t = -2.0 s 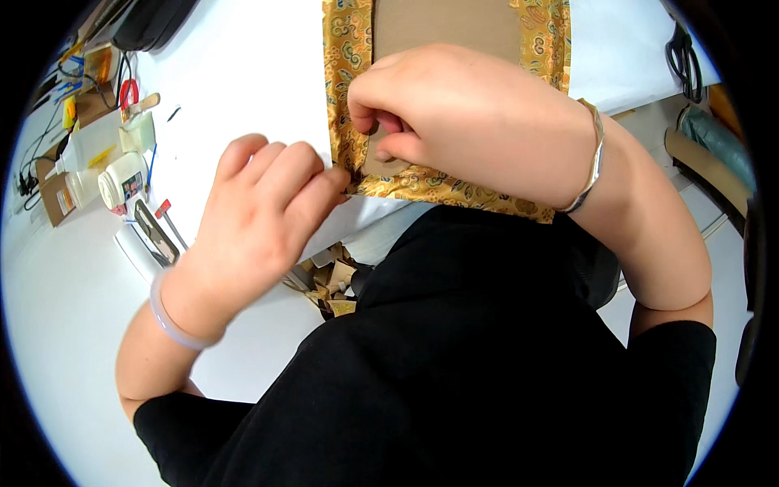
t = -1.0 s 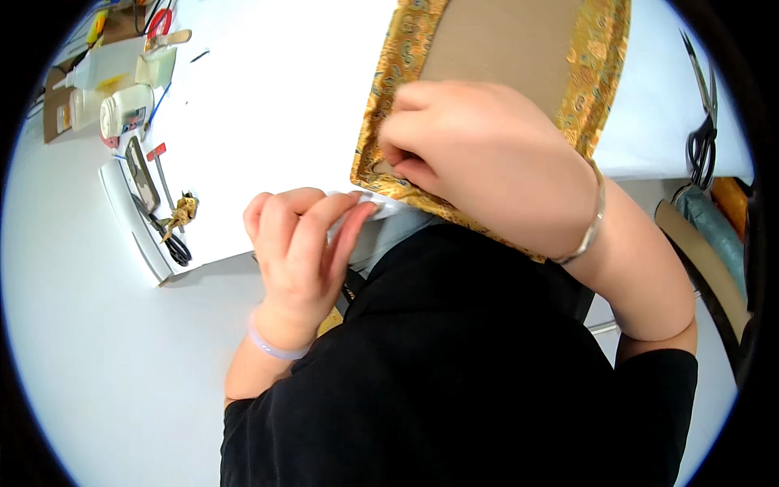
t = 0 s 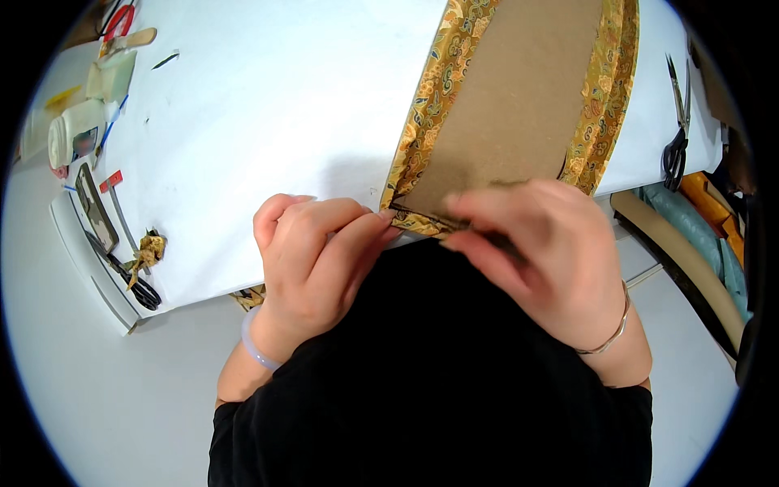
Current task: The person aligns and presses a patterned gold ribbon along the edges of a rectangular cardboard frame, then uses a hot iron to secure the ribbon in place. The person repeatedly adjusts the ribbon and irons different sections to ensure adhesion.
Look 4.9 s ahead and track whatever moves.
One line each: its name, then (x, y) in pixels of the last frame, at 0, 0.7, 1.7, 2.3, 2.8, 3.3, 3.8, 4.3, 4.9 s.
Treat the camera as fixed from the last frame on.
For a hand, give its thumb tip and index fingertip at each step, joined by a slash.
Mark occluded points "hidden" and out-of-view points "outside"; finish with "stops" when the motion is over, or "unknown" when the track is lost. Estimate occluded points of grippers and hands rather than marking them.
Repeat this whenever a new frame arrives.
cardboard tray with gold patterned fabric edging: (526, 83) (521, 95) (556, 44) (553, 62) (467, 107) (315, 123) (377, 82) outside outside
left hand: (381, 232)/(378, 215) (373, 225)/(381, 211) (364, 232)/(385, 202) (482, 160)/(468, 106) (526, 267)/(535, 247) (224, 249)/(220, 227) (339, 247)/(362, 219) (464, 121)/(467, 85) (484, 125)/(467, 74)
right hand: (465, 236)/(466, 191) (430, 191)/(443, 177) (449, 182)/(474, 152) (602, 75)/(617, 52) (531, 36)/(510, 24) (310, 4)/(278, 17) outside unknown

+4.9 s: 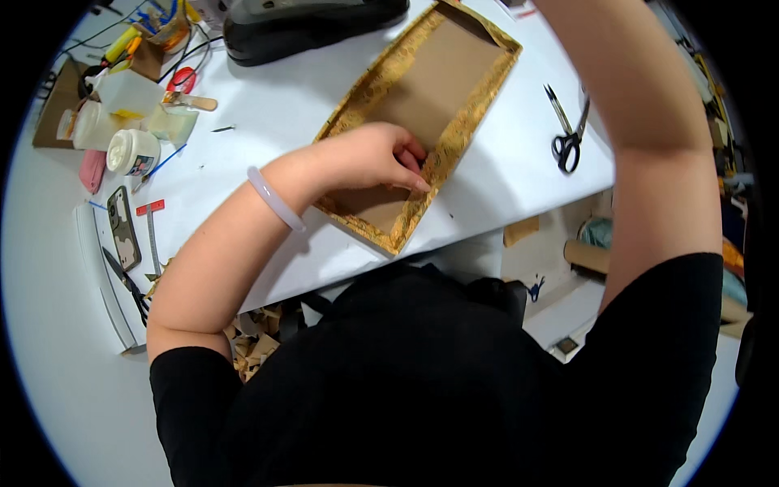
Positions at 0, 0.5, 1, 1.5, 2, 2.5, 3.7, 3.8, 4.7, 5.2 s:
cardboard tray with gold patterned fabric edging: (420, 112) (425, 121) (415, 132) (409, 138) (408, 136) (404, 143) (407, 131) (410, 134) (401, 119) (385, 140)
black and copper cordless iron: (473, 79) (579, 224) (482, 285) (475, 284) (480, 287) (471, 282) (454, 261) (462, 268) (602, 222) (618, 218)
left hand: (423, 189)/(416, 161) (417, 208)/(401, 201) (402, 200)/(391, 197) (403, 212)/(391, 198) (400, 217)/(391, 205) (396, 218)/(379, 214) (412, 201)/(392, 199) (414, 201)/(393, 200) (328, 107)/(331, 89) (448, 110)/(439, 107)

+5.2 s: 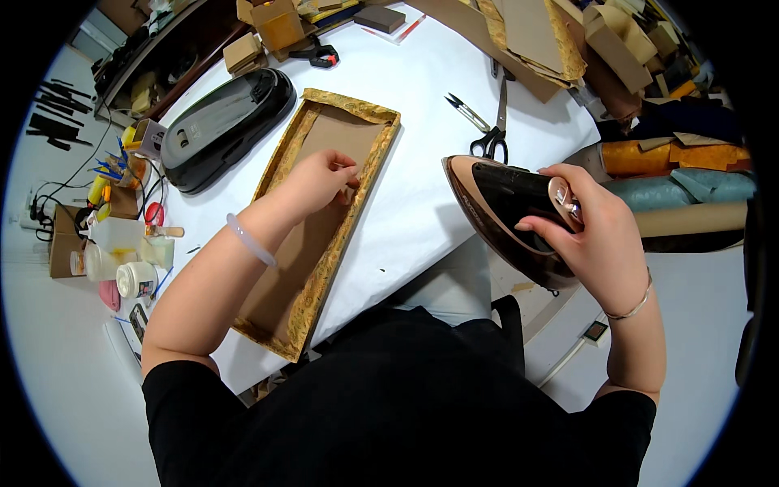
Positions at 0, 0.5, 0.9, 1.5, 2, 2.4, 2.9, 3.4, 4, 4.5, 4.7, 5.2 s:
cardboard tray with gold patterned fabric edging: (314, 219) (322, 207) (321, 204) (320, 207) (317, 209) (321, 207) (323, 205) (317, 208) stops
black and copper cordless iron: (514, 213) (502, 194) (494, 187) (503, 196) (500, 186) (474, 162) (465, 152) (453, 153) (456, 167) (444, 169) (444, 168) (448, 188)
left hand: (354, 171)/(352, 168) (385, 134)/(375, 135) (383, 130)/(374, 133) (378, 125)/(371, 127) (389, 135)/(368, 140) (389, 127)/(373, 138) (390, 128)/(377, 137) (378, 131)/(371, 144) (373, 144)/(357, 158) (357, 124)/(358, 139) (367, 150)/(359, 166) (366, 155)/(352, 168)
right hand: (526, 224)/(550, 176) (514, 202)/(537, 159) (505, 194)/(526, 153) (514, 204)/(535, 162) (504, 185)/(527, 149) (470, 147)/(494, 119) (447, 132)/(471, 99) (428, 125)/(454, 95) (434, 136)/(468, 118) (415, 130)/(452, 110) (411, 137)/(448, 116) (424, 149)/(457, 136)

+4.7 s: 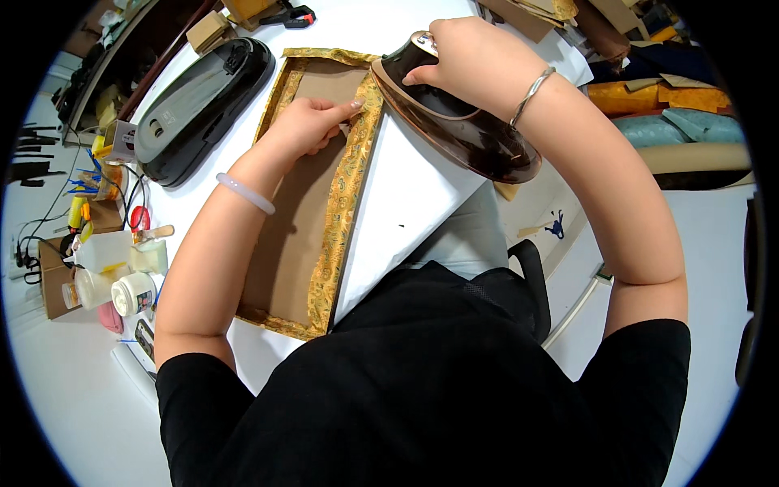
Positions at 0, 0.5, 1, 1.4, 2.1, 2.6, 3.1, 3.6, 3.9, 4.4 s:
black and copper cordless iron: (450, 110) (458, 129) (445, 128) (437, 125) (420, 138) (422, 136) (431, 161) (415, 152) (416, 151) (437, 177)
left hand: (359, 104)/(352, 123) (358, 109)/(345, 126) (356, 107)/(350, 121) (357, 120)/(347, 138) (343, 113)/(344, 132) (349, 139)/(343, 156) (350, 139)/(338, 159) (327, 145)/(330, 164) (337, 160)/(328, 178) (343, 164)/(332, 178)
right hand: (410, 81)/(446, 57) (427, 91)/(459, 76) (403, 96)/(437, 77) (390, 94)/(429, 70) (371, 107)/(409, 82) (372, 103)/(408, 78) (393, 128)/(426, 98) (366, 117)/(402, 91) (370, 119)/(404, 92) (408, 136)/(439, 102)

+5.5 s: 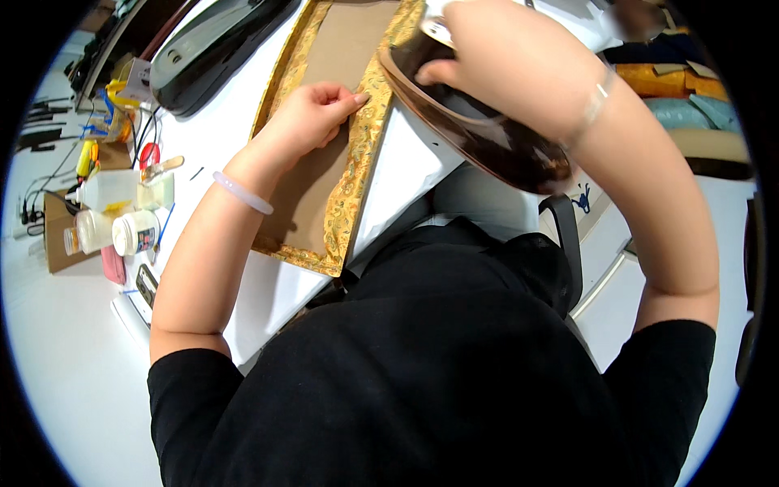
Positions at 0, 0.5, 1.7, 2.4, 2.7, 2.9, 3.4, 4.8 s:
cardboard tray with gold patterned fabric edging: (326, 117) (323, 113) (319, 114) (316, 124) (317, 115) (313, 119) (314, 129) (307, 129)
black and copper cordless iron: (470, 112) (443, 103) (435, 127) (447, 167) (434, 144) (431, 148) (449, 195) (410, 182)
left hand: (365, 99)/(350, 116) (341, 95)/(347, 112) (343, 119)/(338, 141) (345, 121)/(342, 141) (321, 113)/(328, 140) (346, 143)/(338, 164) (342, 146)/(339, 165) (309, 172)/(321, 172)
right hand: (449, 69)/(484, 67) (406, 48)/(425, 50) (405, 83)/(418, 62) (428, 126)/(449, 108) (403, 102)/(414, 85) (416, 111)/(421, 93) (432, 159)/(459, 144) (358, 121)/(383, 110)

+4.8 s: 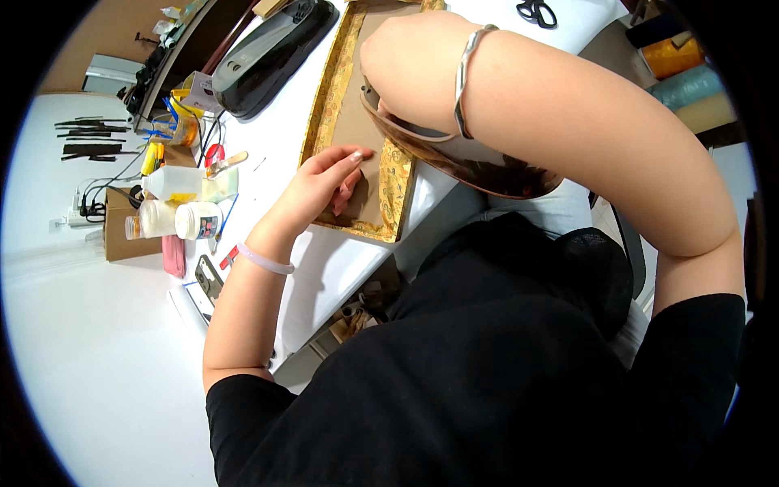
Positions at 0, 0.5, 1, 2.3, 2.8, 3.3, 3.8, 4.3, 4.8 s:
cardboard tray with gold patterned fabric edging: (358, 119) (358, 130) (356, 120) (406, 53) (405, 57) (403, 54) (408, 57) (412, 70) (415, 78)
black and copper cordless iron: (453, 149) (458, 145) (457, 174) (553, 88) (516, 113) (502, 104) (510, 118) (478, 117) (484, 127)
left hand: (362, 156)/(375, 160) (387, 172)/(376, 187) (366, 160)/(367, 164) (430, 99)/(415, 115) (436, 106)/(418, 124) (427, 105)/(426, 118) (419, 106)/(414, 108) (339, 97)/(334, 75) (346, 102)/(346, 91)
right hand: (399, 97)/(418, 87) (431, 123)/(440, 97) (400, 119)/(423, 105) (549, 61)/(558, 25) (513, 88)/(519, 52) (474, 71)/(485, 33) (494, 88)/(515, 60) (470, 98)/(470, 55) (503, 119)/(475, 74)

